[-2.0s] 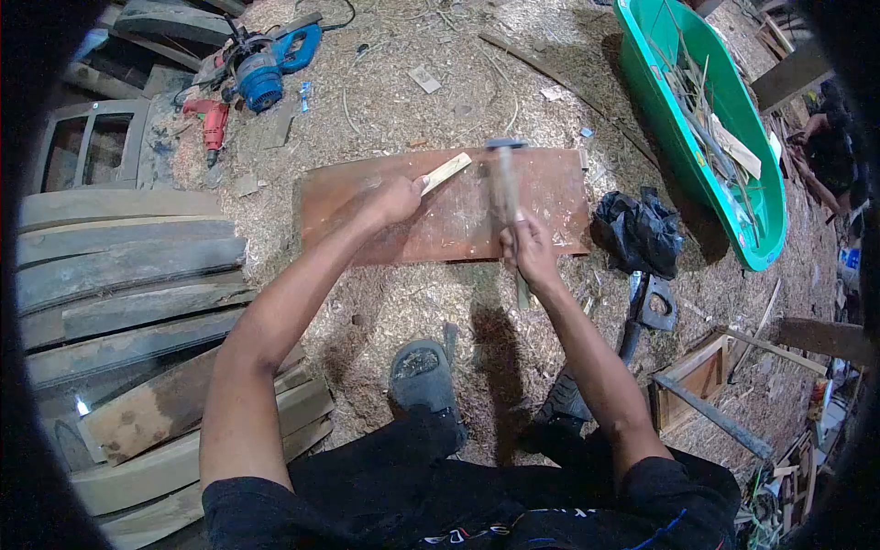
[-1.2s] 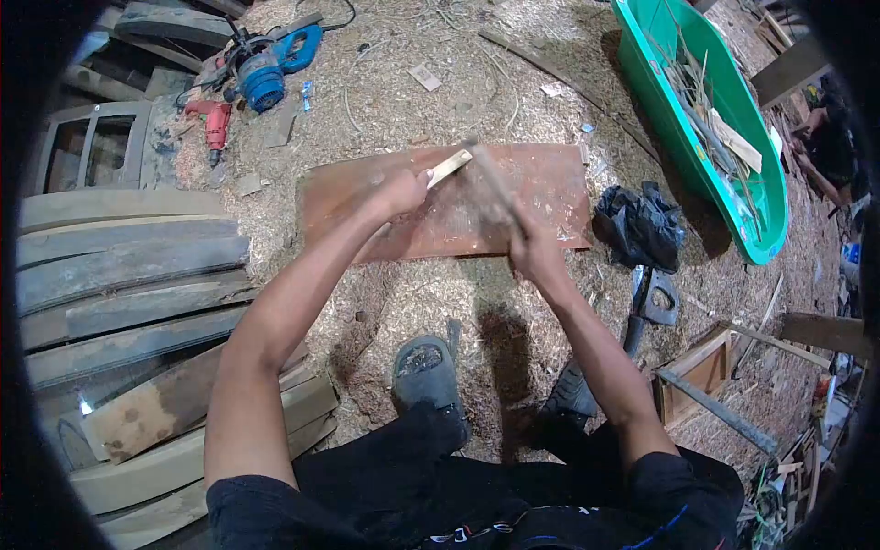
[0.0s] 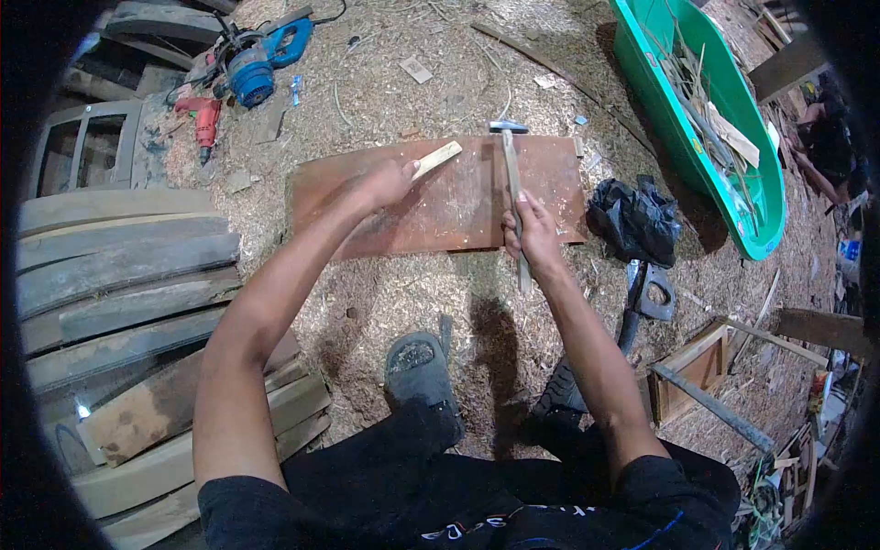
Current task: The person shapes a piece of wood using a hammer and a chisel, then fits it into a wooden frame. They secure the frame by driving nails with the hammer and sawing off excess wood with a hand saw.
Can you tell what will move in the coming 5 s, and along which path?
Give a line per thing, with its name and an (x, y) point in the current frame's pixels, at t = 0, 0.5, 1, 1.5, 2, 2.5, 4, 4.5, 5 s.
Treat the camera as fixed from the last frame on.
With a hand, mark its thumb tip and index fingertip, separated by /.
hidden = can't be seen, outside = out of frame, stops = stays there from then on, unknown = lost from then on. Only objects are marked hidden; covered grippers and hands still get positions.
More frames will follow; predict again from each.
wooden-handled hammer: (514, 183) (474, 190) (493, 193) (495, 188) (469, 188) (481, 180) (473, 139) stops
thin pale wooden strip: (422, 166) (420, 172) (419, 168) (416, 170) (392, 187) (407, 178) (420, 177) (426, 175) (437, 118)
left hand: (418, 162)/(400, 187) (418, 162)/(405, 183) (417, 161)/(399, 187) (412, 163)/(397, 184) (408, 172)/(406, 191) (411, 170)/(404, 196) (416, 182)/(410, 196) (415, 190)/(411, 198) (438, 129)/(435, 137)
right hand: (509, 201)/(498, 191) (493, 225)/(487, 197) (504, 203)/(487, 211) (511, 196)/(492, 206) (497, 218)/(495, 191) (499, 203)/(497, 183) (458, 157)/(464, 149) (454, 168)/(462, 163) (496, 73)/(490, 66)

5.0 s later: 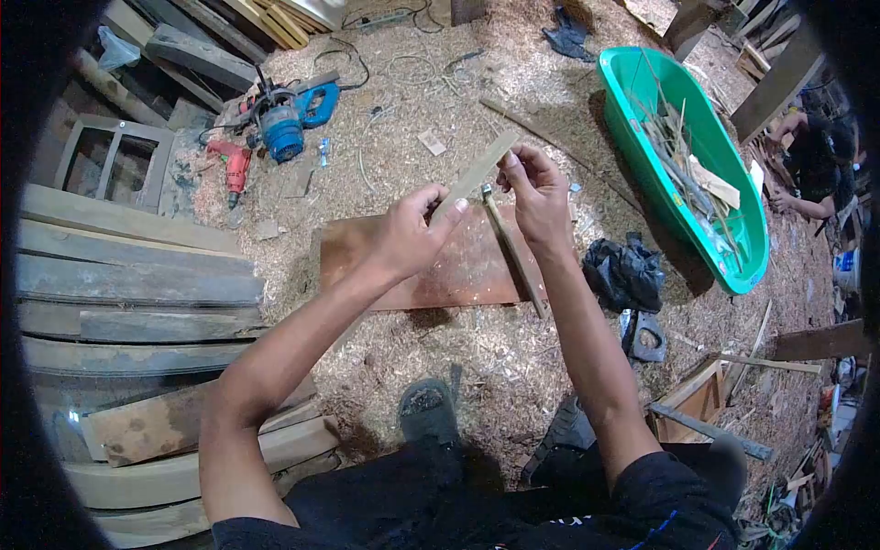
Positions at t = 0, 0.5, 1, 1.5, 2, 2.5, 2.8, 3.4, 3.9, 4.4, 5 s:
wooden-handled hammer: (513, 246) (513, 246) (513, 246) (513, 246) (505, 228) (499, 217) (479, 227) (500, 205) (497, 204) (447, 242) (486, 214)
thin pale wooden strip: (458, 194) (461, 203) (465, 200) (443, 234) (453, 206) (400, 266) (396, 229) (395, 215) (397, 218) (374, 281) (380, 289)
left hand: (459, 203)/(455, 208) (481, 201)/(479, 202) (462, 212)/(465, 227) (448, 225)/(454, 250) (448, 211)/(449, 228) (414, 218)/(429, 240) (393, 213)/(406, 241) (393, 205)/(399, 238) (393, 209)/(398, 246) (390, 209)/(402, 234) (397, 220)/(429, 239)
right hand: (503, 158)/(499, 151) (487, 182)/(474, 178) (490, 187)/(488, 189) (475, 195)/(479, 191) (471, 192)/(479, 181) (503, 233)/(504, 236) (482, 240)/(476, 241) (501, 222)/(486, 222) (500, 219)/(485, 219) (470, 261)/(463, 236) (492, 240)/(485, 218)

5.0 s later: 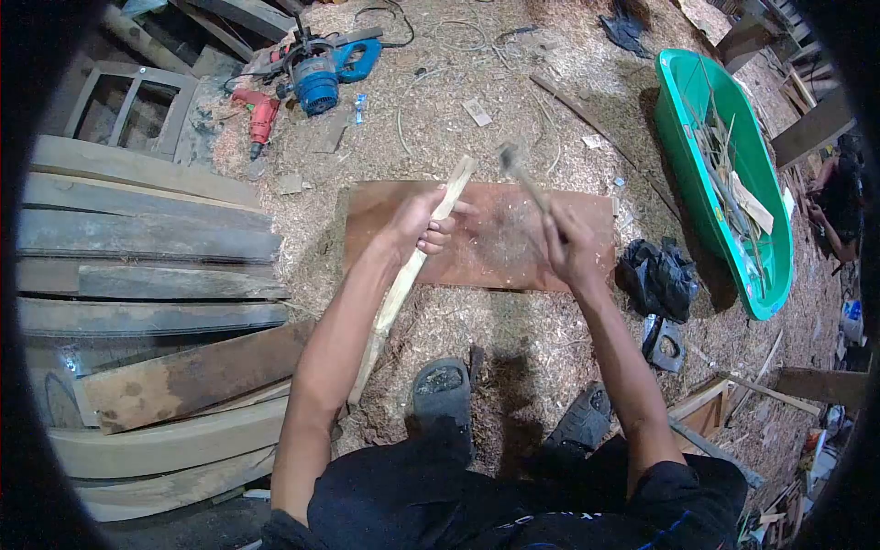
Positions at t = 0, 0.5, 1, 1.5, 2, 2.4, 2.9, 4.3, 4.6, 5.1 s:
wooden-handled hammer: (538, 197) (549, 191) (550, 201) (566, 206) (564, 206) (530, 224) (511, 214) (525, 218) (504, 210) (513, 211)
thin pale wooden strip: (414, 261) (446, 189) (474, 204) (496, 214) (491, 220) (431, 272) (476, 182) (471, 187) (471, 188) (423, 247)
left hand: (442, 190)/(473, 215) (446, 181)/(452, 193) (485, 204)/(473, 204) (505, 219)/(493, 220) (501, 220)/(494, 230) (455, 195)/(458, 204) (475, 188)/(477, 184) (471, 189)/(471, 178) (477, 190)/(473, 178) (483, 192)/(482, 191)
right hand: (540, 225)/(536, 201) (552, 203)/(539, 210) (523, 200)/(522, 207) (537, 195)/(540, 187) (531, 196)/(536, 188) (523, 237)/(532, 218) (515, 243)/(524, 218) (528, 224)/(519, 224) (507, 220)/(499, 217) (519, 249)/(528, 219)

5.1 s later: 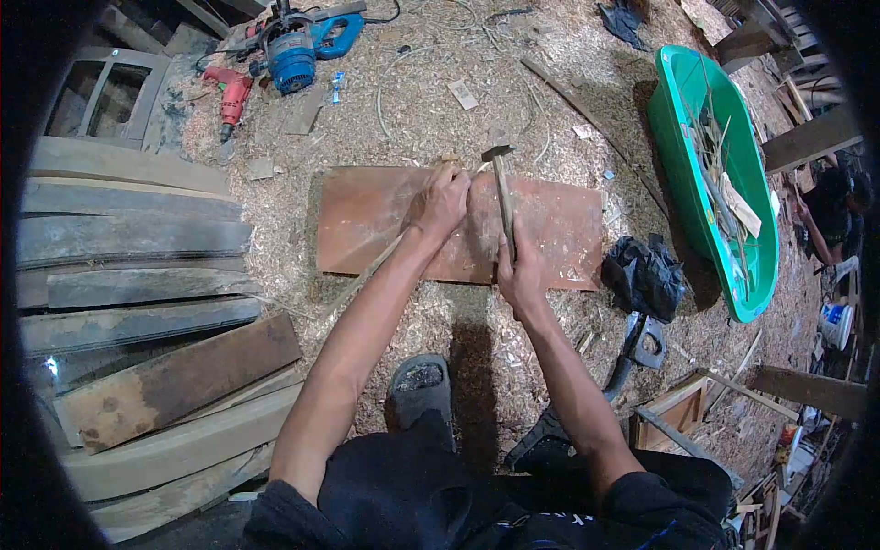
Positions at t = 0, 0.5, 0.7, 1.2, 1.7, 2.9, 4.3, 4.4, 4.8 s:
wooden-handled hammer: (506, 210) (497, 207) (510, 206) (493, 219) (549, 206) (515, 228) (537, 259) stops
thin pale wooden strip: (401, 239) (403, 236) (407, 234) (406, 239) (407, 239) (421, 236) (501, 200) stops
left hand: (467, 182)/(467, 180) (465, 183)/(466, 181) (465, 190)/(463, 185) (460, 198)/(462, 182) (464, 197)/(458, 182) (463, 199)/(457, 190) (500, 207)/(500, 205) (501, 205)/(500, 210) (496, 199)/(507, 229)
right hand: (505, 244)/(516, 213) (504, 236)/(514, 203) (508, 239)/(521, 204) (504, 253)/(507, 223) (554, 218)/(545, 208) (511, 212)/(521, 197) (536, 191)/(542, 178) (537, 185)/(547, 174) (515, 196)/(510, 193)

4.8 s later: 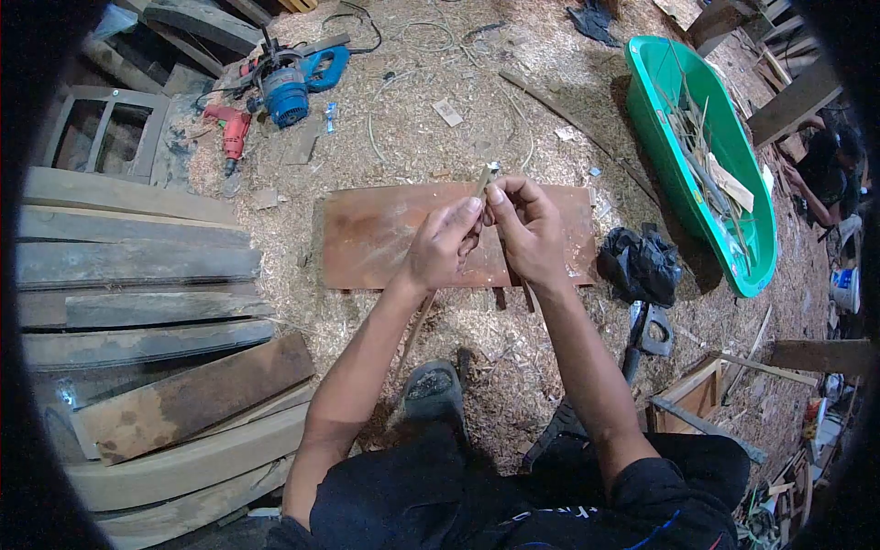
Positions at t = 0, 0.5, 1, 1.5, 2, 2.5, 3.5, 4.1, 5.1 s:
wooden-handled hammer: (512, 247) (512, 247) (512, 247) (512, 247) (512, 247) (509, 224) (510, 210) (509, 212) (516, 183)
thin pale wooden strip: (476, 199) (470, 207) (487, 206) (479, 223) (483, 216) (424, 186) (411, 243) (409, 250) (404, 245)
left hand: (473, 198)/(489, 226) (481, 204)/(477, 218) (483, 176)/(495, 183) (516, 210)/(502, 205) (491, 213)/(483, 211) (437, 145)/(428, 122) (459, 194)/(453, 182) (464, 208)/(459, 191) (451, 191)/(444, 179)
right hand: (490, 194)/(487, 192) (498, 190)/(494, 192) (498, 198)/(485, 204) (502, 205)/(484, 207) (484, 200)/(463, 208) (508, 242)/(530, 226) (505, 243)/(509, 236) (505, 247)/(510, 237) (517, 216)/(525, 196)

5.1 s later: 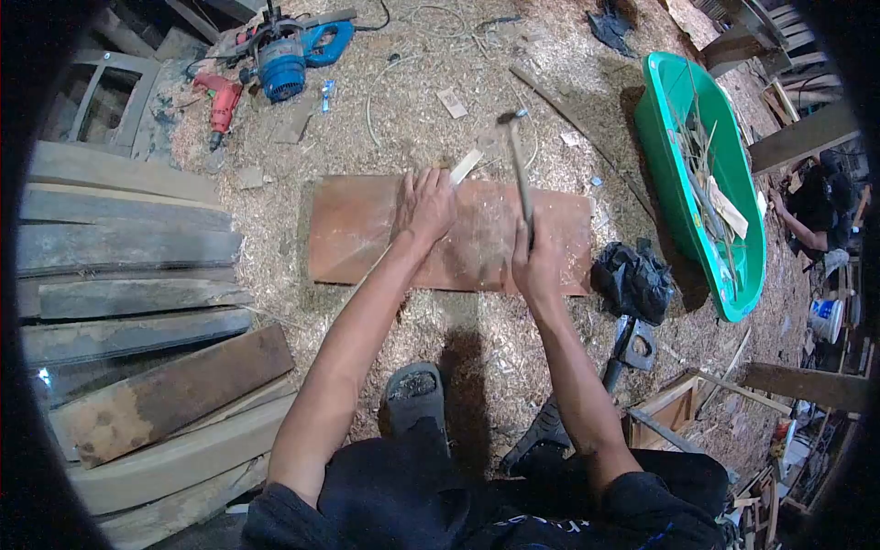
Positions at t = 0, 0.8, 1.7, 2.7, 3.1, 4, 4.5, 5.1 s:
wooden-handled hammer: (524, 190) (516, 195) (531, 206) (528, 258) (528, 258) (528, 258) (525, 250) (549, 215)
thin pale wooden strip: (396, 241) (397, 239) (441, 189) (482, 227) (496, 168) (464, 151) (381, 215) (386, 211)
left hand: (451, 188)/(444, 174) (455, 190)/(447, 180) (448, 171)/(452, 187) (494, 188)/(513, 203) (487, 182)/(514, 184) (487, 169)/(475, 156) (408, 190)/(409, 194) (450, 190)/(446, 171)
right hand: (521, 225)/(531, 203) (516, 233)/(523, 216) (522, 230)/(515, 233) (542, 100)/(533, 112) (575, 94)/(582, 98) (534, 258)/(530, 244) (522, 278)/(541, 258) (555, 245)/(557, 252)

